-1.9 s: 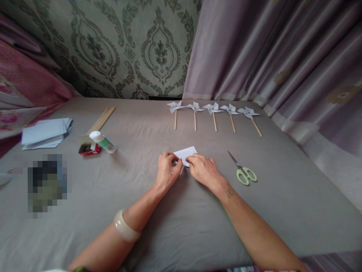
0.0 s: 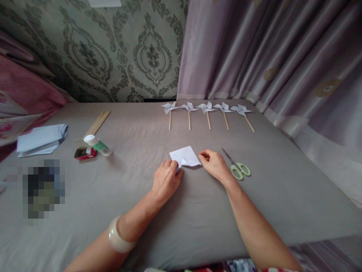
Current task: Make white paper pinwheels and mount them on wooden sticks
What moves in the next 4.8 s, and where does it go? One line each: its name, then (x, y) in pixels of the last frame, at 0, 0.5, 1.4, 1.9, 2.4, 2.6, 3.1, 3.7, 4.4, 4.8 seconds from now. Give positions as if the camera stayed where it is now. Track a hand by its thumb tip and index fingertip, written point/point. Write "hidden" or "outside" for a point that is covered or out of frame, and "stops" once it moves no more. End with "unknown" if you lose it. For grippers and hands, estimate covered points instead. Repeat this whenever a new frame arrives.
white paper pinwheel piece: (185, 158) (184, 158) (185, 153) (184, 154) (184, 154) (184, 154) (185, 154) (181, 149) stops
left hand: (180, 171)/(177, 170) (176, 164)/(175, 162) (172, 159)/(174, 154) (172, 154)/(181, 154) (174, 154)/(182, 154) (175, 155)/(182, 155) (177, 154)/(183, 156) (173, 151)/(177, 151) (181, 153)/(183, 149) (186, 157)/(187, 158)
right hand: (200, 157)/(198, 157) (193, 164)/(193, 162) (194, 158)/(196, 157) (197, 157)/(197, 159) stops

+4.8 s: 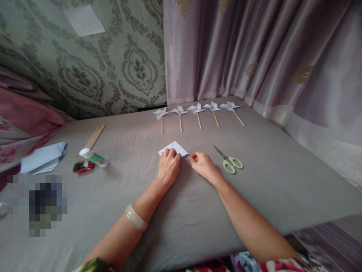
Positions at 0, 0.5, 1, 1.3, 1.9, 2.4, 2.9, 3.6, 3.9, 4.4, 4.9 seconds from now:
left hand: (179, 159)/(180, 159) (173, 158)/(176, 157) (169, 159)/(173, 158) (168, 161)/(173, 159) (172, 161)/(173, 163) (174, 162)/(177, 162) stops
right hand: (190, 158)/(190, 161) (190, 161)/(187, 153) (183, 164)/(179, 161) (180, 166)/(179, 167) (180, 167)/(178, 169) (181, 162)/(179, 164) (182, 159)/(181, 158) (182, 158)/(180, 160) stops

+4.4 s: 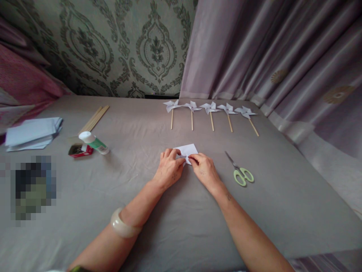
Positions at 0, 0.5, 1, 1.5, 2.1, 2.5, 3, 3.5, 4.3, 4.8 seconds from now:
left hand: (183, 163)/(186, 162) (183, 163)/(186, 162) (183, 163)/(186, 162) (183, 163)/(186, 162) (182, 163)/(188, 161) (182, 164)/(187, 162) (182, 166)/(188, 163) (184, 166)/(186, 163) (179, 163)/(181, 161) (174, 157)/(180, 155)
right hand: (191, 159)/(186, 158) (191, 159)/(186, 159) (191, 159)/(185, 160) (191, 159)/(185, 159) (191, 160)/(186, 160) (192, 161)/(187, 162) (191, 159)/(188, 162) (199, 151)/(193, 150) (202, 166)/(197, 160) (194, 172)/(189, 167)

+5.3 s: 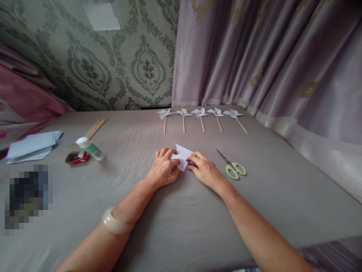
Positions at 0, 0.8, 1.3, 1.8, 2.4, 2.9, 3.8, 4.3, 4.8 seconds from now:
right hand: (189, 168)/(185, 162) (185, 167)/(183, 168) (185, 167)/(183, 170) (186, 162)/(183, 164) stops

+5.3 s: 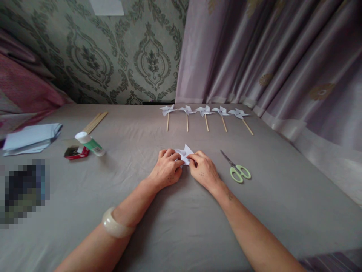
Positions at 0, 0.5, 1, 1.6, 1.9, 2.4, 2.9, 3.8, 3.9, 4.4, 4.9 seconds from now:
left hand: (180, 167)/(185, 166) (179, 167)/(185, 166) (179, 167)/(184, 168) (175, 159)/(179, 161) (175, 157)/(173, 160) (175, 164)/(173, 165) (168, 152)/(169, 153) (169, 151)/(172, 151) (169, 152)/(172, 151) (177, 159)/(178, 159) (178, 167)/(180, 169)
right hand: (192, 160)/(186, 158) (190, 162)/(183, 160) (190, 161)/(183, 162) (194, 158)/(187, 155) (206, 155)/(200, 151) (202, 159)/(196, 155) (201, 161)/(193, 152) (183, 173)/(182, 173) stops

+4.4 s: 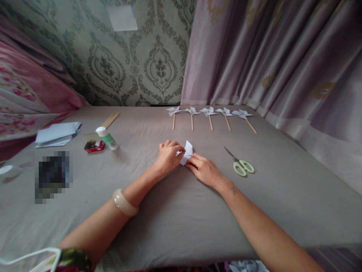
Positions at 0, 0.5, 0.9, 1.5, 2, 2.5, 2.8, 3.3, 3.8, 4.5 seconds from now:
left hand: (183, 153)/(184, 153) (184, 160)/(185, 162) (183, 160)/(184, 161) (183, 160)/(184, 162) (182, 160)/(184, 160) (182, 160)/(185, 161) (182, 160)/(186, 161) (183, 161)/(184, 162) stops
right hand: (188, 165)/(185, 167) (188, 164)/(186, 166) (189, 161)/(187, 163) (189, 158)/(188, 157) (189, 157)/(189, 156) (189, 157)/(189, 156) (189, 156)/(188, 157) (188, 156)/(188, 156) (188, 156)/(188, 157) (192, 157)/(186, 156)

